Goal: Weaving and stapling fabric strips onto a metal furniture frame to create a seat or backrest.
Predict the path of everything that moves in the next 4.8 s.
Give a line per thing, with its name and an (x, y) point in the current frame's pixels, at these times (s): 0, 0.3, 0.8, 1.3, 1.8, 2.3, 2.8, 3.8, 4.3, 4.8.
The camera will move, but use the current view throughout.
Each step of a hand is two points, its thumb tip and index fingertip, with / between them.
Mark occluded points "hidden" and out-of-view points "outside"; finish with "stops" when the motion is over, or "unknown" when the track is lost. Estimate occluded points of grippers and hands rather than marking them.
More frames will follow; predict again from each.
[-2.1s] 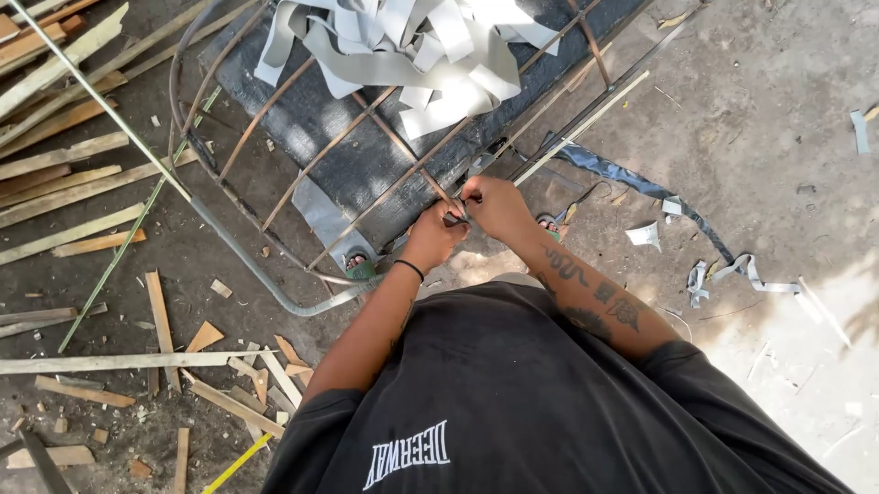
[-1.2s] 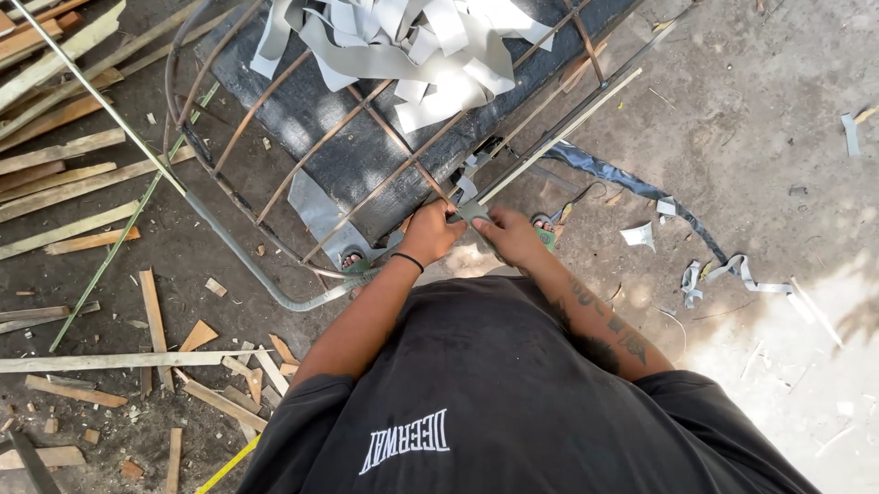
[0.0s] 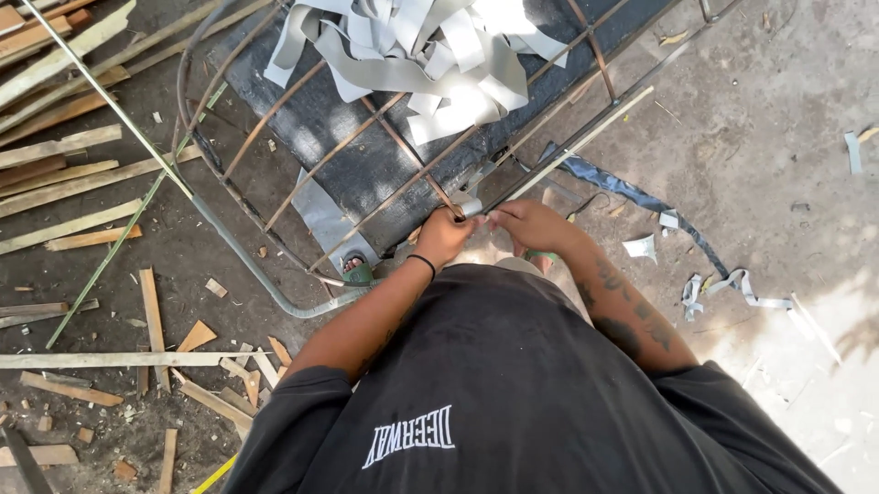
gray fabric strip: (470, 209) (470, 206) (512, 230) (510, 234) (496, 248) (508, 227) (478, 208) (482, 226) (496, 235) (471, 206)
left hand: (473, 217)/(469, 232) (474, 222)/(461, 234) (474, 229)/(466, 221) (478, 226)/(469, 218) (473, 228)/(465, 218) (474, 203)/(483, 222) (483, 229)/(481, 225) (477, 233)/(465, 229) (479, 231)/(470, 214) (469, 203)/(473, 231)
right hand: (498, 215)/(490, 231) (478, 197)/(485, 201) (540, 222)/(518, 269) (499, 210)/(500, 202) (486, 237)/(501, 249) (477, 204)/(475, 191) (489, 204)/(493, 194) (483, 210)/(499, 232) (501, 242)/(518, 254) (459, 205)/(456, 199)

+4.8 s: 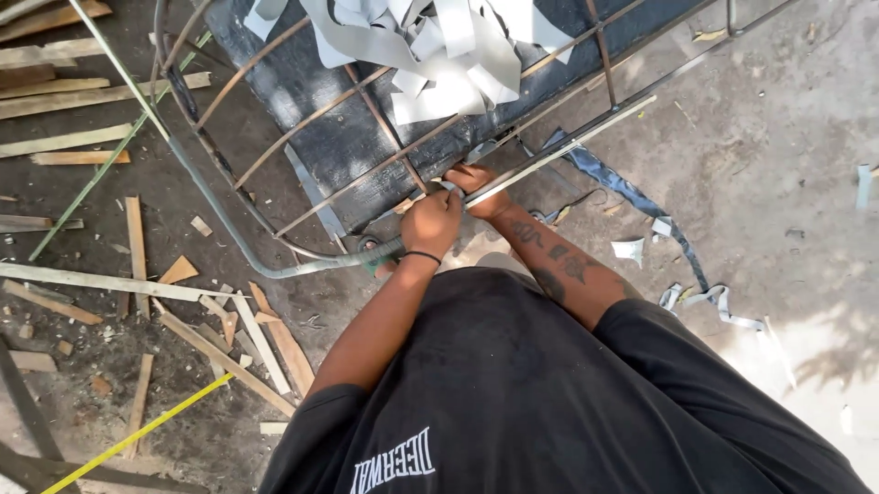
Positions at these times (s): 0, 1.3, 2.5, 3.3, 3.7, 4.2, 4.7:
gray fabric strip: (455, 192) (486, 222) (478, 200) (469, 187) (482, 211) (485, 216) (463, 185)
left hand: (451, 190)/(452, 219) (463, 216)/(466, 195) (484, 205)/(470, 189) (481, 215)/(475, 178) (486, 270)/(510, 243) (471, 198)/(481, 167) (480, 191)/(469, 176)
right hand: (444, 189)/(442, 181) (509, 196)/(505, 182) (478, 210)/(481, 210) (485, 203)/(476, 224) (485, 188)/(459, 201) (490, 215)/(493, 224) (466, 185)/(478, 193)

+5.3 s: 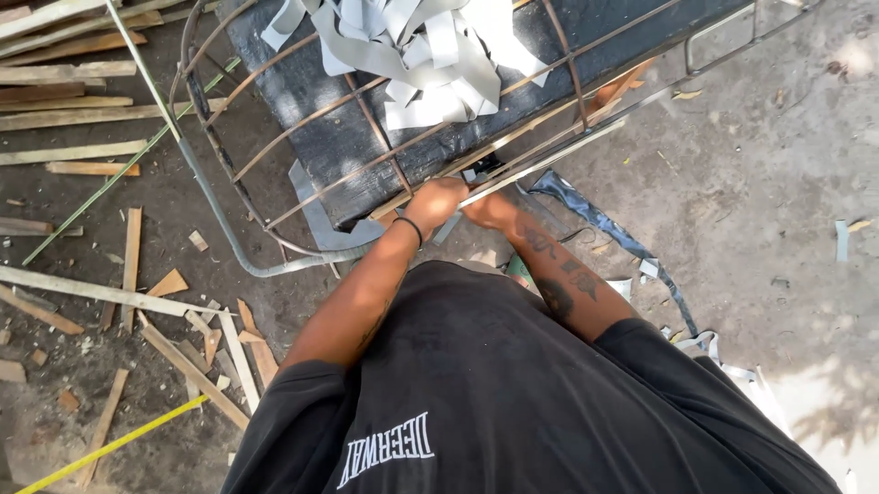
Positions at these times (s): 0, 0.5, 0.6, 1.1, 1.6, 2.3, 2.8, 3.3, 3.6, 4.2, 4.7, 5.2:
gray fabric strip: (448, 226) (498, 246) (513, 264) (503, 257) (480, 247) (467, 178) (455, 222) (485, 240) (481, 193) (457, 240) (460, 177) (446, 212)
left hand: (469, 184)/(468, 187) (509, 313)/(546, 305) (516, 310)/(537, 313) (483, 189)/(473, 187) (478, 178)/(467, 177) (465, 185)/(465, 162) (498, 269)/(502, 256) (478, 197)/(470, 190) (481, 190)/(464, 187) (456, 179)/(469, 163) (461, 180)/(463, 166) (492, 261)/(499, 254)
right hand: (447, 225)/(451, 226) (455, 195)/(446, 211) (462, 201)/(456, 217) (460, 213)/(469, 228) (478, 223)/(492, 245) (455, 210)/(454, 222) (460, 207)/(470, 223) (492, 230)/(493, 251) (469, 211)/(476, 214) (456, 267)/(450, 225) (492, 216)/(478, 234) (473, 194)/(459, 224)

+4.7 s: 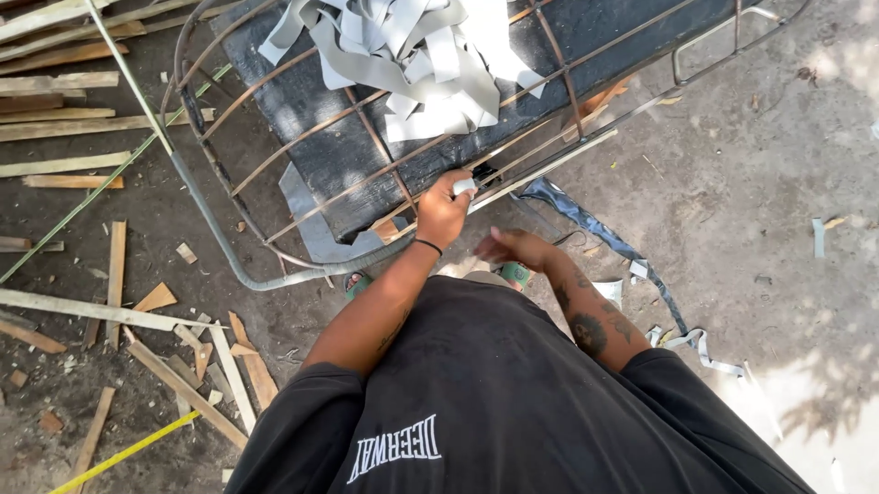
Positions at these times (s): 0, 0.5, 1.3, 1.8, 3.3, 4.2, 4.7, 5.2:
gray fabric strip: (464, 188) (454, 224) (518, 255) (522, 274) (574, 315) (468, 193) (543, 238) (538, 298)
left hand: (466, 191)/(467, 177) (505, 272)/(511, 265) (497, 200)/(485, 199) (493, 190)/(474, 203) (519, 222)/(516, 211) (474, 195)/(461, 215) (567, 279)/(561, 279) (483, 188)/(476, 223)
right hand: (494, 225)/(480, 243) (478, 205)/(464, 235) (468, 222)/(495, 236) (487, 242)/(503, 254) (469, 219)/(482, 231) (460, 198)/(466, 210) (485, 202)/(475, 220) (503, 235)/(520, 256)

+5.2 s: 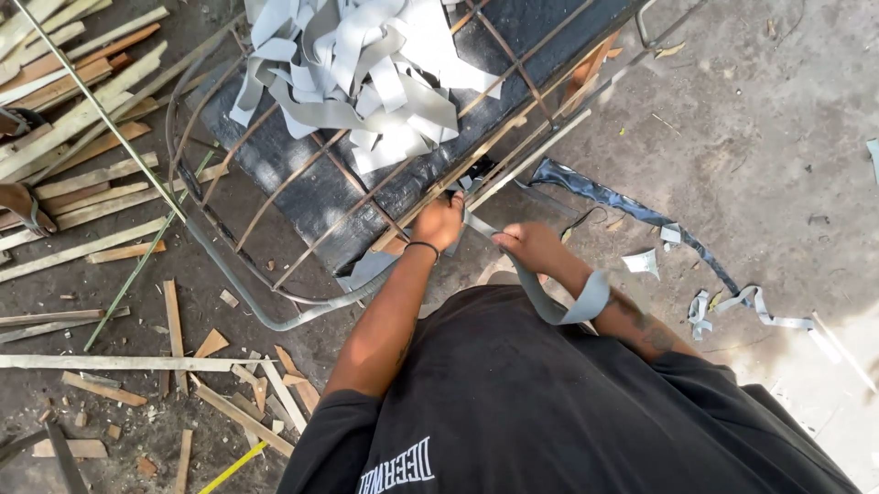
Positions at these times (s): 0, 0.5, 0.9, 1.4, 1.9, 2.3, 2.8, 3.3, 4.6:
gray fabric strip: (536, 291) (489, 220) (456, 205) (541, 270) (518, 261) (452, 196) (523, 283) (507, 262) (502, 240)
left hand: (460, 193)/(462, 228) (458, 197)/(450, 222) (471, 217)/(460, 234) (476, 208)/(464, 214) (478, 198)/(479, 231) (471, 197)/(457, 222) (479, 233)/(477, 229) (473, 195)/(474, 231) (473, 189)/(473, 231)
right hand: (491, 235)/(513, 252) (475, 230)/(473, 220) (476, 206)/(454, 223) (467, 227)/(481, 233) (462, 212)/(474, 215) (476, 214)/(469, 241) (467, 212)/(473, 230) (480, 216)/(498, 231) (478, 219)/(492, 230)

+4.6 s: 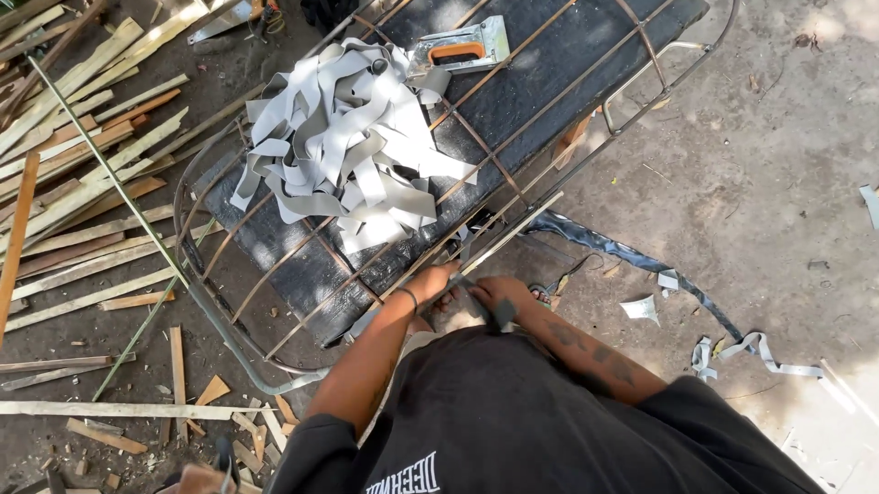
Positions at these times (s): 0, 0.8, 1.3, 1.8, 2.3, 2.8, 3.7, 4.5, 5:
gray fabric strip: (488, 307) (503, 329) (466, 280) (444, 255) (517, 305) (453, 285) (474, 278) (459, 250) (465, 273)
left hand: (459, 259)/(460, 299) (474, 302)/(478, 302) (468, 253)/(467, 286) (462, 261)/(449, 279) (471, 274)/(463, 281) (473, 261)/(477, 289) (462, 255)/(456, 273) (473, 260)/(457, 260) (451, 254)/(452, 266)
right hand: (464, 288)/(478, 297) (455, 277)/(466, 291) (471, 278)/(486, 292) (458, 276)/(453, 302) (467, 281)/(477, 300) (461, 260)/(457, 257) (473, 281)/(491, 299) (476, 249)/(462, 292) (472, 277)/(474, 296)

